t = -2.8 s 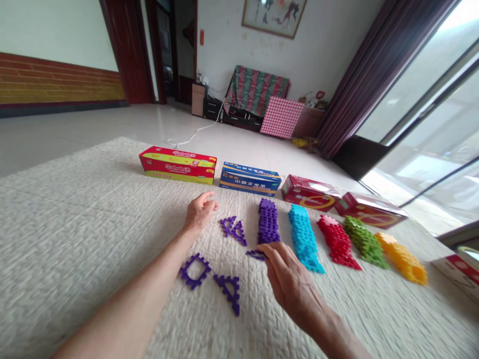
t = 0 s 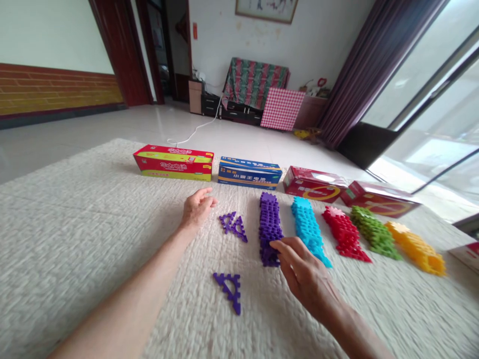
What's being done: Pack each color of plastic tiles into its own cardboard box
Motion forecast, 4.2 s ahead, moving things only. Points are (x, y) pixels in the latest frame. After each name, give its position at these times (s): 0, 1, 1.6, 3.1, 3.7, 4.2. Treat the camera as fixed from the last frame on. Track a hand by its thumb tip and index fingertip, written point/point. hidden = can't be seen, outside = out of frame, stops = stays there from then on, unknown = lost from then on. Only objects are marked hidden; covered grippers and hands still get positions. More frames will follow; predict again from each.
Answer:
purple triangle tile: (230, 289) (229, 287) (236, 279) (269, 262) (274, 264) (278, 266)
purple triangle tile: (239, 228) (239, 228) (239, 228) (239, 228) (236, 225) (220, 250)
right hand: (282, 257)/(269, 244) (248, 302)/(233, 284) (256, 293)/(237, 283) (282, 258)/(275, 247) (241, 234)/(236, 233) (234, 259)/(219, 242)

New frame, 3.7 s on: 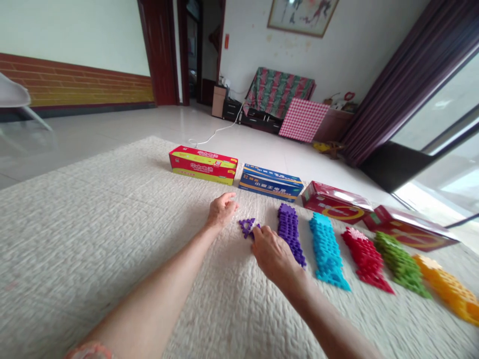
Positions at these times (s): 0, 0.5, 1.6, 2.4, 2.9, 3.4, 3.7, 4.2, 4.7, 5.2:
purple triangle tile: (256, 231) (242, 253) (285, 275) (277, 275) hidden hidden hidden hidden hidden hidden
purple triangle tile: (246, 226) (246, 226) (246, 226) (242, 229) (258, 252) (282, 277) (286, 285) hidden hidden hidden
left hand: (234, 203)/(237, 195) (234, 204)/(237, 195) (235, 204)/(236, 195) (233, 203)/(236, 194) (233, 203)/(235, 195) (262, 242)/(270, 232) (267, 249)/(273, 239) (271, 250)/(278, 240) (268, 250)/(277, 242) (263, 250)/(272, 243)
right hand: (260, 241)/(255, 239) (254, 264)/(241, 245) (296, 288)/(286, 267) (249, 230)/(234, 223) (267, 260)/(257, 240) (300, 288)/(299, 262) (301, 289)/(306, 261) (299, 286)/(307, 260) (298, 285)/(305, 259) (296, 281)/(302, 259)

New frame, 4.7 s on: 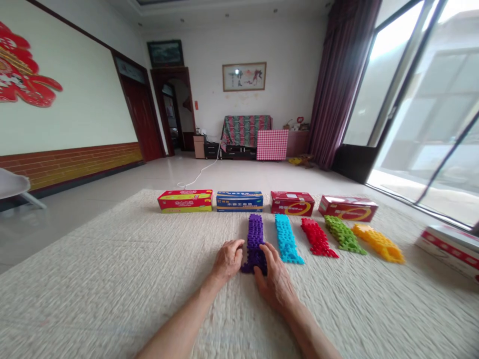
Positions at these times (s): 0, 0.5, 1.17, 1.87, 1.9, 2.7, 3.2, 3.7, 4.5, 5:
red and yellow-green cardboard box: (186, 200) (186, 200) (186, 200) (190, 232) (191, 235) (189, 283) (194, 279) (195, 278) (190, 281) (190, 276)
left hand: (240, 249)/(246, 242) (236, 251)/(244, 244) (173, 206)/(176, 199) (167, 228)/(171, 230) (167, 231)/(171, 233) (167, 298)/(179, 265) unknown
right hand: (261, 267)/(260, 245) (259, 264)/(259, 246) (203, 205)/(199, 196) (213, 227)/(211, 231) (215, 230)/(213, 234) (225, 284)/(221, 279) (223, 292)/(217, 259) (219, 294)/(217, 257) (219, 265)/(220, 247) (232, 247)/(238, 243)

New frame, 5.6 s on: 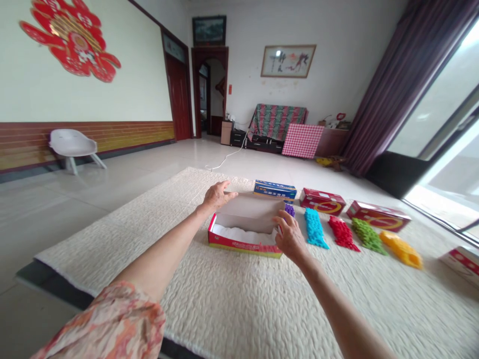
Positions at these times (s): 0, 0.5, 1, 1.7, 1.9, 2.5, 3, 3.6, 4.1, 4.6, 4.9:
red and yellow-green cardboard box: (246, 231) (247, 235) (246, 234) (244, 225) (246, 218) (247, 217) (246, 218) (247, 219) (248, 219) (247, 217) (250, 220)
left hand: (236, 194)/(230, 183) (239, 212)/(242, 204) (235, 215)/(239, 217) (233, 205)/(239, 205) (235, 201)/(241, 201) (236, 199)/(242, 200) (236, 200)/(241, 199) (236, 200)/(241, 199) (236, 200)/(242, 200) (234, 200)/(241, 198) (229, 199)/(238, 199)
right hand: (282, 235)/(272, 221) (280, 238)/(272, 222) (277, 229)/(275, 219) (272, 220)/(269, 211) (273, 214)/(270, 205) (291, 239)/(289, 229) (290, 240)/(288, 233) (291, 241)/(288, 235) (292, 243)/(284, 235) (289, 246)/(281, 239) (288, 244)/(280, 242)

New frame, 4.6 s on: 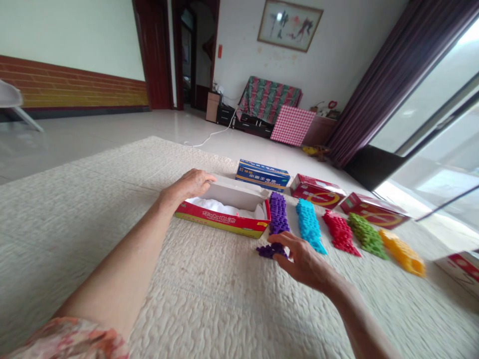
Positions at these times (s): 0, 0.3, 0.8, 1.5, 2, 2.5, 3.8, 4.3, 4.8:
stack of purple triangle tiles: (272, 250) (271, 251) (241, 199) (193, 201) (192, 201) hidden (192, 200) stops
red and yellow-green cardboard box: (224, 208) (228, 213) (231, 223) stops
left hand: (207, 183)/(217, 182) (199, 182)/(213, 183) (204, 185)/(219, 188) (200, 173)/(211, 166) (201, 173)/(210, 165) (202, 172)/(211, 166) (204, 176)/(214, 171) (205, 180)/(216, 173) (205, 186)/(217, 188)
right hand: (280, 255)/(269, 244) (278, 252)/(268, 248) (255, 201)/(243, 197) (202, 201)/(187, 206) (198, 204)/(191, 205) unknown

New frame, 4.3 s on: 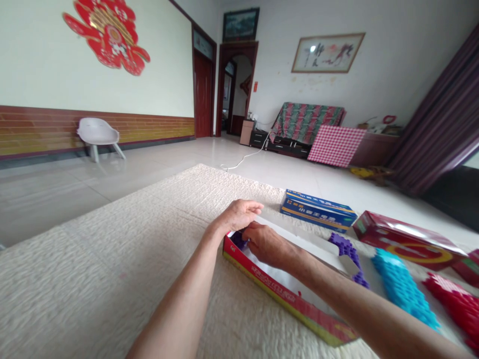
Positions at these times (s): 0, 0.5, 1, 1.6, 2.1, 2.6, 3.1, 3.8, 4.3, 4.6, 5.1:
purple square tile: hidden hidden hidden hidden (363, 300) (363, 300) (363, 297) (363, 292) (360, 292) (348, 246) (253, 247)
purple square tile: hidden hidden (372, 309) (373, 309) (386, 273) (253, 249) (249, 253) stops
red and yellow-green cardboard box: (286, 275) (286, 276) (275, 261) (272, 258) (279, 264) (281, 264) (280, 265) (276, 261) (276, 260) (281, 264) (281, 262)
left hand: (254, 216)/(264, 208) (255, 225)/(267, 228) (256, 220)/(263, 224) (254, 221)/(261, 224) (252, 218)/(262, 223) (249, 218)/(262, 224) (249, 218)/(261, 223) (252, 218)/(261, 222) (251, 218)/(261, 222) (249, 216)/(262, 221) (247, 216)/(262, 218)
right hand: (253, 242)/(246, 247) (340, 237)/(330, 233) (404, 316)/(395, 301) (376, 308)/(363, 293) (382, 277)/(378, 269) (262, 241)/(258, 243) (259, 244)/(255, 250) (372, 285)/(359, 279) (371, 294)/(360, 288) (356, 255)/(351, 250) (263, 239)/(260, 242)

